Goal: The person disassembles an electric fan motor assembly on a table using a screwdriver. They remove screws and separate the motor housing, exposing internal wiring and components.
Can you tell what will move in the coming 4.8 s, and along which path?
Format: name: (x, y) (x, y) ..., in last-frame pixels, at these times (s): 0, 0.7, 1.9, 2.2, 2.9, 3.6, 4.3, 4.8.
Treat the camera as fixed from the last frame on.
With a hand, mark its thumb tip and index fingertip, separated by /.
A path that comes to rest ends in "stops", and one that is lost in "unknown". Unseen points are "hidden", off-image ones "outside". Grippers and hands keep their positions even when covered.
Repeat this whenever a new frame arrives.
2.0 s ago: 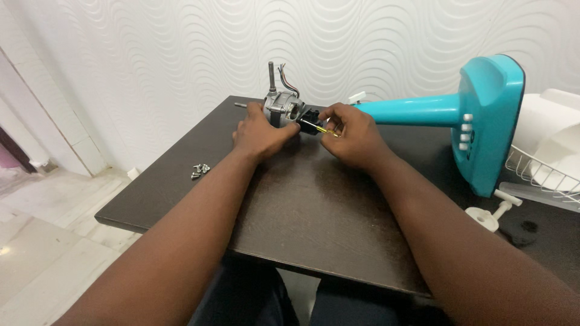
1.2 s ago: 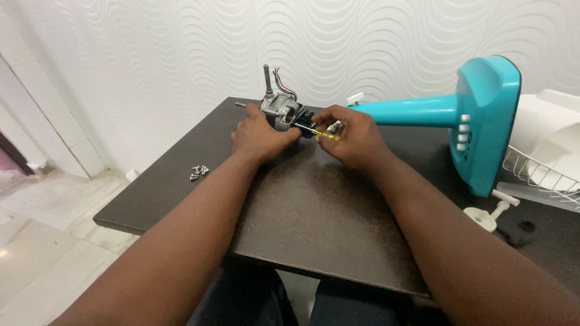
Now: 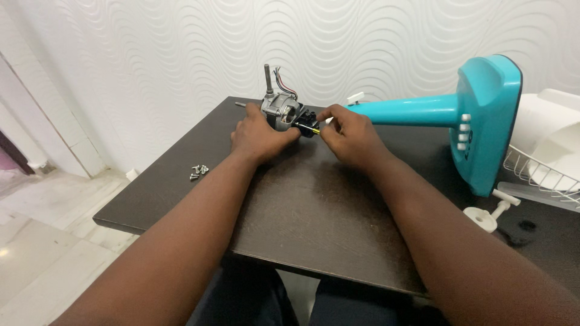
yellow-handled screwdriver: (315, 130) (324, 119) (316, 126) (315, 130) (314, 139) (331, 120) (315, 144) (317, 144)
grey metal fan motor: (280, 110) (283, 112) (291, 116) (284, 113) stops
black plastic gearbox housing: (307, 122) (310, 124) (315, 133) (316, 140) (314, 144) (320, 137) stops
left hand: (296, 135)/(255, 112) (299, 138)/(259, 114) (304, 141)/(269, 110) (297, 135)/(260, 110) (295, 134)/(260, 107) (297, 131)/(257, 100) (278, 117)/(261, 101) (303, 148)/(295, 148)
right hand: (324, 130)/(321, 120) (323, 133)/(321, 125) (320, 137)/(327, 128) (319, 140)/(325, 129) (316, 154)/(317, 147) (327, 128)/(334, 127) (315, 156)/(321, 150) (319, 155)/(323, 151)

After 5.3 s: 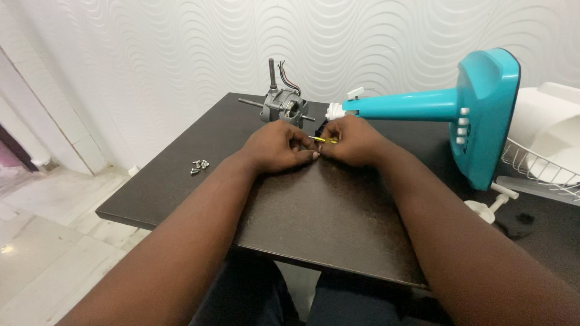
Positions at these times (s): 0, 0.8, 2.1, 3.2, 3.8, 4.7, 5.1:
left hand: (314, 157)/(311, 151) (311, 153)/(307, 149) (313, 153)/(307, 148) (263, 153)/(254, 147) (276, 154)/(267, 160) (235, 161)/(223, 177) (239, 161)/(224, 172)

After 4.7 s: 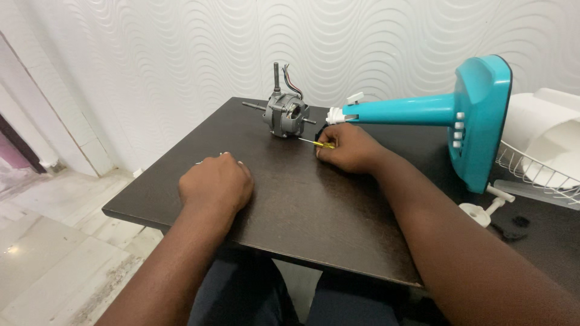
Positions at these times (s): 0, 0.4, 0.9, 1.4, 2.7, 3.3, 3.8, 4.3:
yellow-handled screwdriver: (317, 143) (319, 145) (318, 144) (317, 143) (339, 113) (339, 118) (342, 117) (341, 136)
black plastic gearbox housing: (321, 132) (321, 132) (321, 132) (321, 132) (326, 143) (341, 174) (344, 175) (342, 160)
left hand: (237, 163)/(226, 179) (241, 163)/(227, 173) (236, 175)/(228, 177) (234, 171)/(229, 174) (303, 156)/(304, 141) (320, 160)/(326, 150) (348, 173)/(340, 156) (343, 158)/(334, 148)
right hand: (318, 154)/(323, 150) (321, 156)/(324, 152) (320, 155)/(324, 151) (321, 155)/(324, 150) (342, 111)/(342, 126) (344, 115)/(350, 131) (347, 115)/(352, 130) (347, 137)/(348, 132)

